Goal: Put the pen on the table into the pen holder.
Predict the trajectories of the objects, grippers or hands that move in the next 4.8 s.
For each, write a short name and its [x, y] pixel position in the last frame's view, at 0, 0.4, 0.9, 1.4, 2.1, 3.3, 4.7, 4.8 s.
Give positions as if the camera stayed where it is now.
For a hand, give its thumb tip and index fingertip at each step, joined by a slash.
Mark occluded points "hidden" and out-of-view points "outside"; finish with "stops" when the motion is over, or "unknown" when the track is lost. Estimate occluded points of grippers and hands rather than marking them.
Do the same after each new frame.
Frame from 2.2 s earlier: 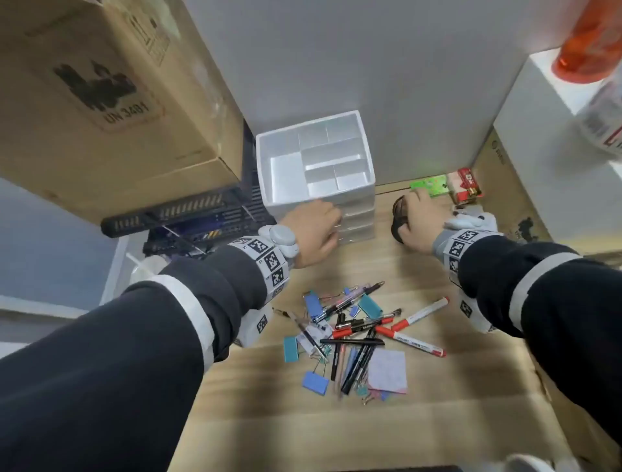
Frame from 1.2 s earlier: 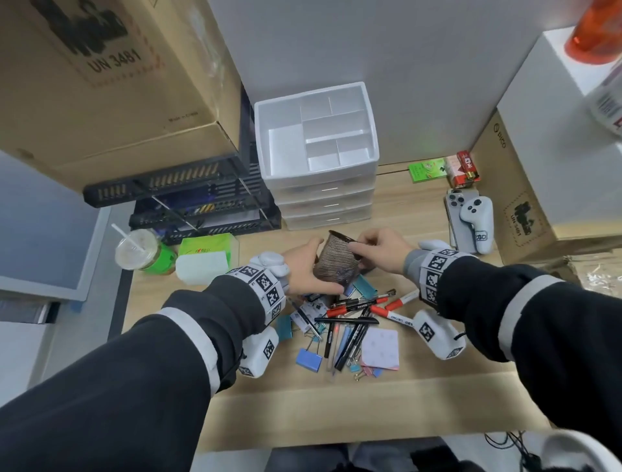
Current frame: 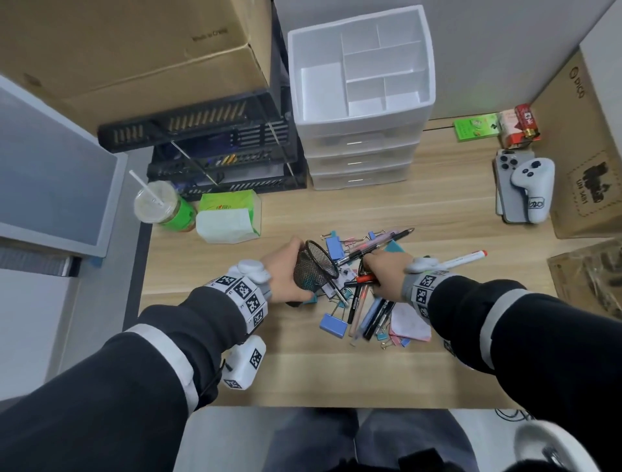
black mesh pen holder: [313, 269] [318, 263] [332, 251] [346, 254] [346, 264] [334, 261] [346, 256] [347, 256]
bunch of red and black pens: [362, 280] [364, 266] [372, 198] [362, 238] [356, 253] [345, 250] [358, 236] [360, 234]
pair of white markers with red caps: [459, 261] [459, 261] [459, 261] [459, 261] [429, 276] [395, 287] [405, 186] [405, 175]
bunch of black markers: [378, 319] [378, 319] [378, 319] [378, 319] [378, 319] [379, 307] [365, 249] [367, 248]
left hand: [315, 295]/[305, 252] [314, 293]/[308, 251] [326, 282]/[320, 236] [344, 288]/[339, 238] [344, 296]/[337, 245] [332, 293]/[325, 244] [346, 290]/[336, 241] [347, 289]/[337, 241]
right hand: [376, 287]/[373, 276] [373, 271]/[375, 272] [369, 208]/[370, 200] [365, 244]/[363, 234] [444, 290]/[436, 268] [411, 290]/[404, 291] [377, 163]/[393, 188] [390, 141]/[391, 176]

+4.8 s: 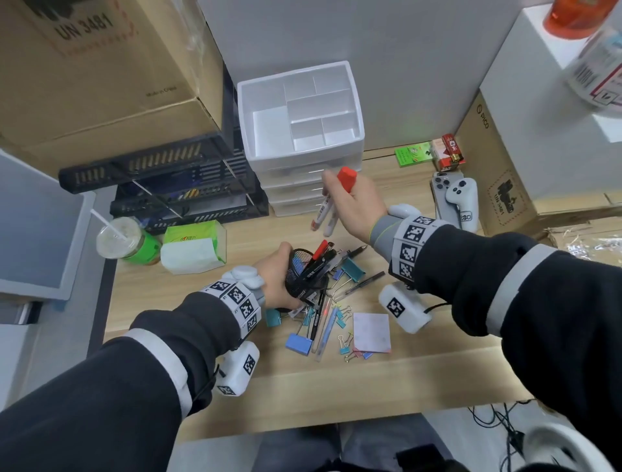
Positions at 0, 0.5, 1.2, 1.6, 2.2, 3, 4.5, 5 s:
black mesh pen holder: [303, 275] [306, 274] [283, 276] [271, 277] [260, 284] [270, 290] [312, 269] [304, 263]
bunch of red and black pens: [317, 254] [310, 257] [300, 260] [290, 261] [279, 266] [289, 274] hidden hidden
pair of white markers with red caps: [333, 200] [316, 247] [290, 258] [277, 261] [265, 268] [278, 274] hidden hidden
bunch of black markers: [320, 267] [318, 269] [297, 270] [284, 272] [273, 278] [287, 284] hidden hidden
bunch of blue, pink and black pens: [324, 322] [324, 322] [324, 322] [324, 322] [326, 323] [330, 329] [313, 229] [307, 221]
left hand: [305, 307]/[294, 262] [309, 304]/[297, 259] [289, 304]/[275, 262] [274, 306]/[263, 262] [263, 312]/[252, 270] [274, 319]/[262, 272] [322, 298]/[301, 253] [316, 293]/[295, 250]
right hand: [324, 172]/[332, 201] [310, 234]/[319, 233] [368, 287]/[360, 289] [357, 292]/[362, 294] [338, 318]/[326, 317] [342, 321]/[338, 315] [302, 233]/[315, 244] [297, 225]/[312, 238]

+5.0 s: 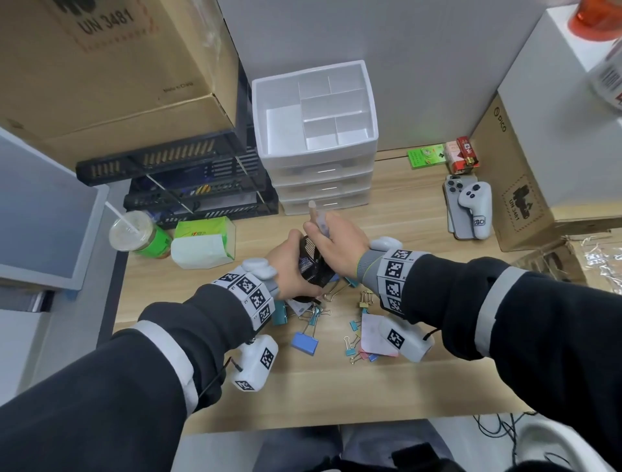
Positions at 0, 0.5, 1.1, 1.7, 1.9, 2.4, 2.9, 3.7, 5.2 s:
black mesh pen holder: [313, 262] [305, 264] [285, 269] [263, 270] [262, 270] [265, 261] [274, 263] [280, 271] [245, 283]
bunch of red and black pens: hidden hidden [304, 254] [282, 255] [281, 254] [283, 246] [292, 249] hidden [261, 263]
pair of white markers with red caps: hidden hidden [296, 247] [273, 249] [272, 248] [274, 239] [285, 241] hidden [255, 259]
bunch of black markers: hidden hidden [306, 262] [286, 261] [285, 260] [287, 253] [296, 256] hidden [267, 272]
bunch of blue, pink and black pens: [318, 220] [304, 247] [289, 259] [267, 261] [266, 260] [269, 253] [278, 254] hidden hidden
pair of pink and black pens: [346, 259] [346, 259] [346, 259] [327, 273] [327, 273] [331, 251] [321, 189] [275, 242] [243, 266]
pair of clear gel pens: [308, 296] [308, 296] [308, 296] [308, 296] [308, 296] [308, 296] [308, 296] [308, 296] [300, 280]
left hand: [324, 292]/[304, 248] [316, 293]/[296, 247] [293, 299]/[277, 261] [275, 300]/[258, 262] [273, 298]/[256, 260] [275, 289]/[258, 255] [282, 295]/[265, 257] [288, 298]/[272, 261] [253, 311]/[239, 273]
right hand: [308, 224]/[323, 238] [295, 232]/[304, 230] [382, 243]/[375, 239] [356, 263]/[343, 262] [358, 267]/[343, 263] [346, 259]/[349, 255] [312, 200]/[319, 218] [273, 248]/[276, 240] [309, 278]/[317, 286]

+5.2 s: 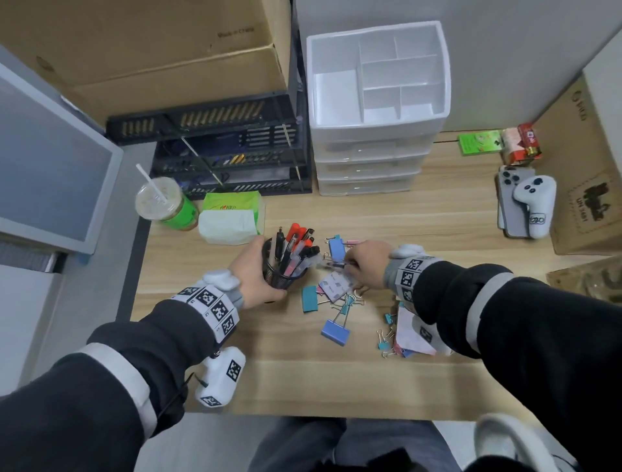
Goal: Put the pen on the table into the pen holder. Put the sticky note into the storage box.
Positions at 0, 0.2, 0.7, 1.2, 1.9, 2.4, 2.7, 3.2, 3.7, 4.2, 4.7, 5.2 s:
black mesh pen holder: [281, 264] [293, 249] [333, 232] [353, 245] [356, 242] [357, 241] [356, 231] [404, 219] [467, 175] [445, 153] stops
bunch of red and black pens: [299, 244] [313, 231] [356, 214] hidden hidden hidden [384, 208] [437, 191] [496, 154] [466, 141] stops
pair of white markers with red caps: [293, 239] [306, 225] [347, 206] [358, 209] [374, 215] [370, 215] [374, 200] [425, 184] [488, 148] [457, 127] stops
bunch of black markers: [305, 254] [318, 241] [358, 221] hidden hidden hidden [383, 218] [433, 204] [487, 170] hidden hidden hidden
pair of pink and black pens: [280, 245] [293, 229] [337, 211] [357, 224] [359, 212] [358, 212] [358, 200] [413, 183] [475, 145] [447, 125] stops
pair of clear gel pens: [336, 266] [353, 243] [392, 185] [379, 218] [396, 217] [383, 222] [369, 220] hidden hidden hidden hidden hidden
small sticky note pack with printed label: [336, 285] [336, 285] [336, 285] [336, 285] [336, 285] [336, 285] [336, 285] [336, 285] [336, 285] [336, 285] [336, 285] [348, 276]
left hand: [289, 295]/[275, 253] [299, 280]/[286, 240] [346, 263]/[327, 231] [351, 280]/[340, 232] [360, 279]/[344, 231] [360, 275]/[346, 230] [365, 264]/[349, 221] [409, 250]/[405, 208] [374, 230]/[367, 213] [360, 234]/[354, 226] [349, 254]/[344, 247] [356, 287]/[340, 271]
right hand: [347, 265]/[354, 273] [367, 245]/[367, 251] [411, 187]/[427, 205] [383, 218]/[396, 224] [384, 174]/[397, 173] [377, 193]/[387, 186] [379, 223]/[397, 173] [397, 242]/[411, 233] [449, 188]/[473, 163] [429, 162]/[456, 143] [429, 224]/[434, 217] [411, 330]/[423, 289]

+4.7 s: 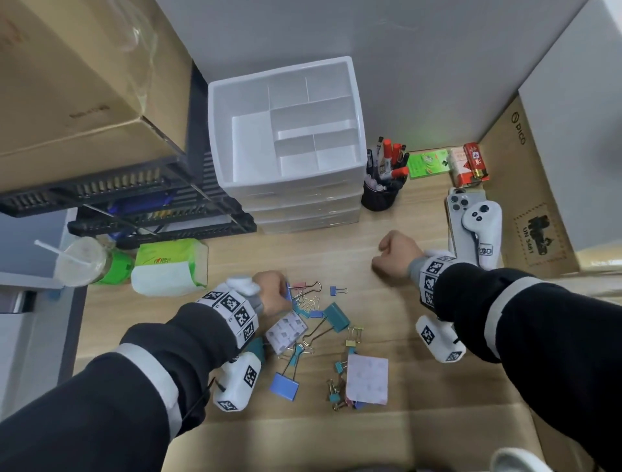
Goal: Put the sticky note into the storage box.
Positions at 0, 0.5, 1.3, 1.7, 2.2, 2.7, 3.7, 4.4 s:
pink square sticky note pad: [367, 379] [367, 380] [365, 371] [344, 329] [317, 302] [256, 152] [240, 132] [253, 135]
small sticky note pack with printed label: [286, 332] [296, 323] [293, 341] [307, 335] [294, 291] [259, 151] [241, 131] [245, 130]
left hand: [292, 303]/[286, 296] [301, 338]/[285, 321] [296, 331]/[282, 339] [303, 334]/[296, 337] [290, 289]/[278, 299] [229, 193]/[234, 220] [242, 176]/[262, 222] [245, 192]/[250, 235]
right hand: [375, 261]/[381, 252] [356, 386]/[373, 331] [386, 366]/[377, 358] [360, 325]/[356, 316] [311, 276]/[306, 277] [268, 136]/[253, 131] [271, 158]/[259, 148] [274, 215]/[269, 203]

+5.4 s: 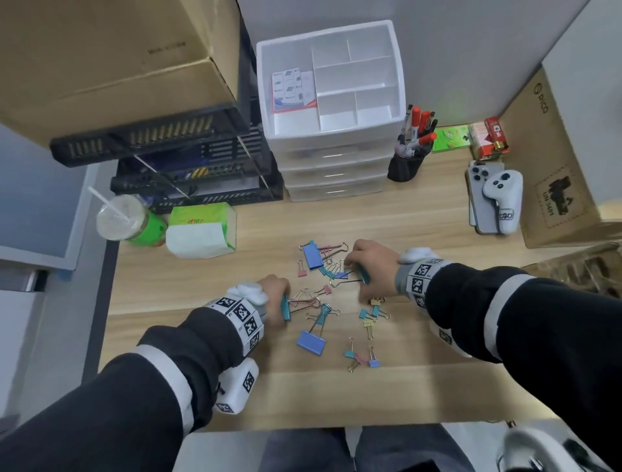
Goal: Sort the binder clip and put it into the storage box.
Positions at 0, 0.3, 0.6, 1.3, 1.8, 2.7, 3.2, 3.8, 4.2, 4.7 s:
large teal binder clip: [286, 308] [298, 291] [329, 281] [375, 281] hidden hidden [361, 245] [344, 244] [382, 179] [373, 56]
large teal binder clip: [363, 275] [355, 286] [343, 288] [378, 285] hidden hidden [371, 243] [355, 242] [393, 182] [385, 67]
large blue binder clip: [311, 343] [311, 343] [311, 343] [311, 343] [310, 343] [278, 296] [303, 259] [305, 259] [324, 183] [339, 57]
large blue binder clip: [312, 256] [312, 256] [312, 256] [312, 256] [312, 254] [309, 267] [328, 261] [312, 254] [325, 176] [342, 51]
left hand: [280, 313]/[285, 295] [302, 304]/[301, 280] [334, 295]/[324, 266] [331, 317]/[315, 314] [318, 315]/[313, 321] [294, 249]/[289, 265] [325, 230]/[323, 243] [319, 218]/[311, 240] [338, 137]/[324, 164] [349, 15]/[338, 42]
right hand: [361, 297]/[349, 269] [340, 283]/[345, 278] [313, 261]/[324, 267] [358, 247]/[362, 264] [348, 254]/[339, 248] [336, 266]/[341, 265] [330, 222]/[331, 240] [320, 210]/[321, 228] [364, 135]/[367, 159] [360, 3]/[387, 44]

